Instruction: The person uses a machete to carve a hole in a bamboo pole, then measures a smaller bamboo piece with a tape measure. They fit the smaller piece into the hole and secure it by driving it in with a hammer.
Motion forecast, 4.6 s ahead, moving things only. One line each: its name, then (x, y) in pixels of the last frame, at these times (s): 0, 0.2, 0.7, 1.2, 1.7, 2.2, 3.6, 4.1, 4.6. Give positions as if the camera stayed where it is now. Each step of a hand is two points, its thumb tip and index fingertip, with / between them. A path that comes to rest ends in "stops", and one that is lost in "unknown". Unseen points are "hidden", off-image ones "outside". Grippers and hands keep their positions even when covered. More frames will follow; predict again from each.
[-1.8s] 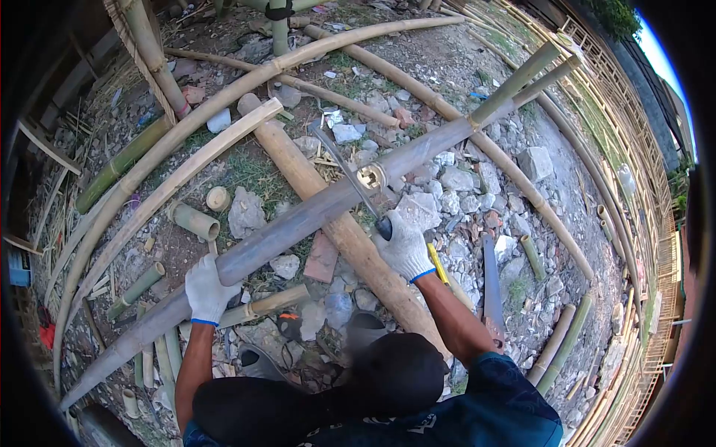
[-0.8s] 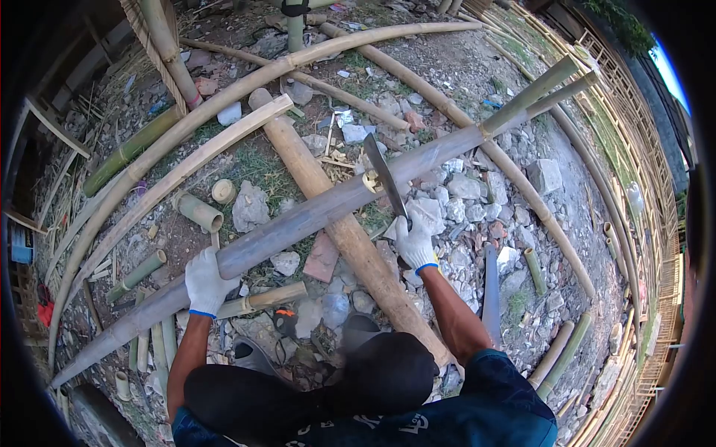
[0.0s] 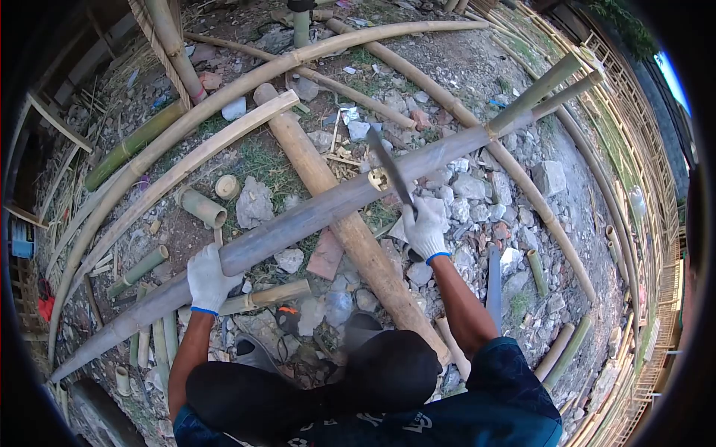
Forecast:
machete: (396, 181) (460, 124) (476, 160) (392, 179) (375, 178) (395, 159) (392, 156) (386, 186) (402, 158)
right hand: (408, 207)/(414, 206) (456, 161)/(452, 168) (442, 182)/(438, 183) (408, 206)/(413, 204) (395, 221)/(397, 218) (385, 203)/(388, 190) (384, 205)/(389, 206) (398, 210)/(404, 208) (406, 190)/(409, 191)

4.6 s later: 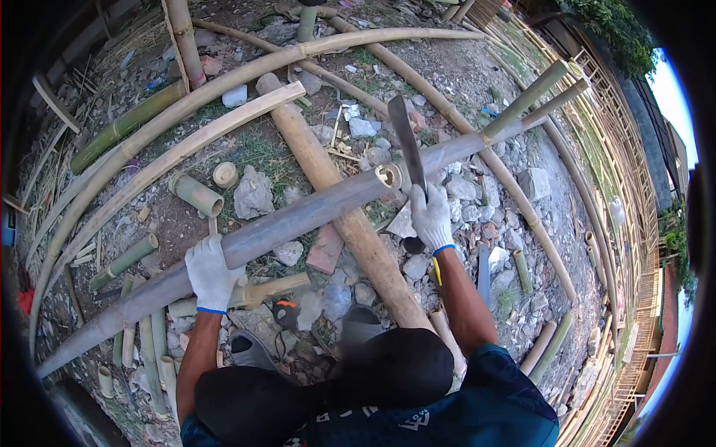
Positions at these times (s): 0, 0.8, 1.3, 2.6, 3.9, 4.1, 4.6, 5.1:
machete: (412, 156) (436, 160) (432, 153) (401, 153) (385, 166) (380, 166) (380, 182) (391, 168)
right hand: (415, 187)/(416, 188) (427, 186)/(423, 190) (420, 182)/(418, 183) (403, 194)/(403, 192) (393, 204)/(395, 198) (398, 208)/(400, 205) (391, 207)/(395, 204) (398, 206)/(398, 200)

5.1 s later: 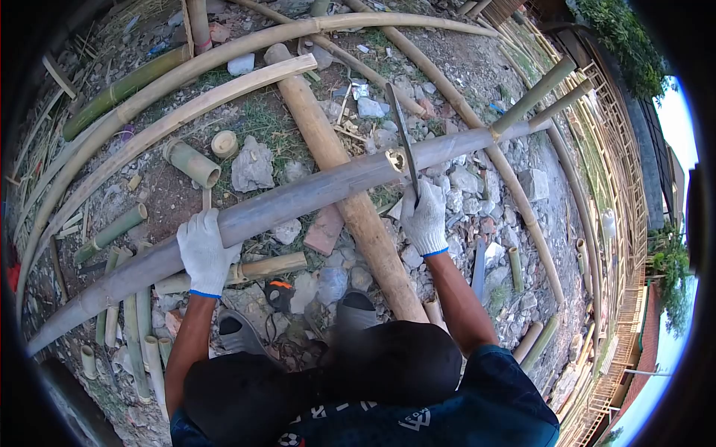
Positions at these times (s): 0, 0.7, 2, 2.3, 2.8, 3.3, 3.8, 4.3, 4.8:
machete: (407, 151) (397, 164) (431, 176) (448, 238) (451, 232) (451, 232) (451, 232) (438, 247) (464, 204)
long gray bamboo pole with pegs: (335, 184) (338, 183) (339, 183) (344, 182) (345, 184) (334, 186) (348, 183) stops
left hand: (236, 247)/(215, 211) (235, 245)/(215, 210) (235, 245)/(215, 212) (235, 247)/(215, 213) (238, 249)/(216, 218) (242, 254)/(216, 215) (243, 255)/(221, 227) stops
right hand: (409, 191)/(409, 184) (407, 192)/(409, 191) (424, 205)/(427, 202) (435, 254)/(456, 247) (394, 203)/(418, 175) (311, 223)/(303, 178) (392, 188)/(400, 165) (421, 252)/(445, 250) (441, 238)/(453, 231)

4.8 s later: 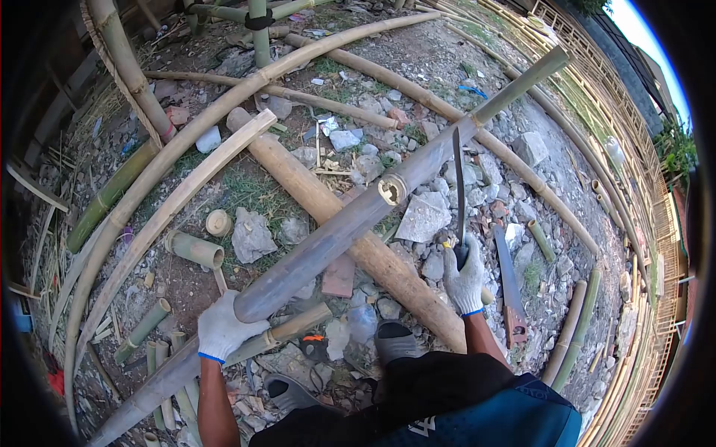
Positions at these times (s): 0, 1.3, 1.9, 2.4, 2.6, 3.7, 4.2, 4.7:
machete: (461, 207) (389, 198) (396, 197) (435, 162) (400, 190) (396, 203) (443, 193) hidden
long gray bamboo pole with pegs: (346, 227) (341, 230) (343, 230) (342, 230) (343, 229) (341, 230) (318, 248) (300, 268)
right hand: (450, 249)/(460, 237) (405, 229)/(412, 222) (410, 230)/(417, 223) (421, 204)/(427, 208) (411, 213)/(419, 213) (412, 226)/(415, 221) (428, 238)/(434, 239) (372, 207)/(374, 184)

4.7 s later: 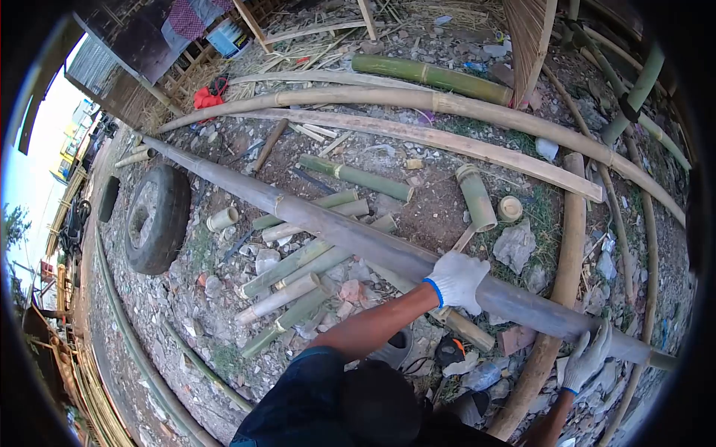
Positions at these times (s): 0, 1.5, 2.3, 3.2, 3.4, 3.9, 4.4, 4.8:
long gray bamboo pole with pegs: (535, 312) (560, 298) (540, 291) (537, 289) (539, 289) (563, 290) (567, 291) (573, 286)
short green bamboo piece with shaved end: (311, 254) (311, 254) (311, 254) (311, 254) (311, 254) (319, 248) (304, 255) (258, 269)
left hand: (472, 309)/(474, 275) (484, 292)/(484, 256) (457, 227)/(446, 202) (332, 263)/(317, 238) (337, 267)/(317, 230) (334, 269)/(318, 227) (314, 265)/(308, 245) (278, 276)/(263, 246)
right hand: (591, 334)/(605, 324) (555, 322)/(578, 286) (525, 307)/(543, 273) (525, 306)/(541, 271) (526, 305)/(542, 273) (525, 297)/(544, 268) (524, 295)/(544, 267) (529, 269)/(543, 263)

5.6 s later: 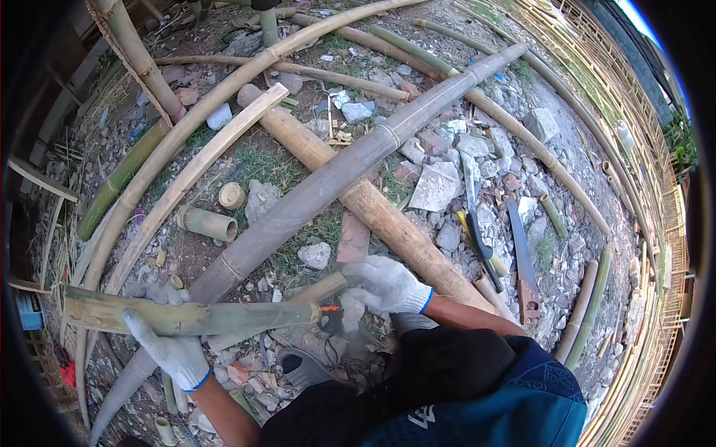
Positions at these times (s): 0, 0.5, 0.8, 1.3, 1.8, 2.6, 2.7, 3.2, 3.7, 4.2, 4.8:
short green bamboo piece with shaved end: (192, 317) (214, 317) (237, 310) (315, 302) (317, 302) (280, 306) (259, 304) (264, 297) (223, 308) (225, 310) (298, 329)
black and orange tape measure: (331, 318) (329, 320) (330, 319) (344, 262) (348, 281) (360, 275) (377, 275) (350, 324) (393, 282) (386, 283) (385, 277)
left hand: (124, 310)/(138, 287) (179, 300)/(182, 284) (199, 297)/(206, 274) (327, 287)/(321, 273) (335, 287)/(325, 275) (293, 287)/(287, 282) (264, 277)/(261, 272) (264, 284)/(264, 263) (128, 305)/(157, 287) (133, 315)/(161, 298) (228, 333)/(249, 319)
right hand: (354, 291)/(349, 268) (341, 328)/(330, 303) (335, 331)/(323, 304) (350, 268)/(335, 230) (353, 248)/(336, 256) (360, 291)/(339, 257) (371, 289)/(355, 264) (343, 316)/(321, 325) (384, 302)/(372, 285) (379, 300)/(366, 283) (373, 297)/(361, 283)

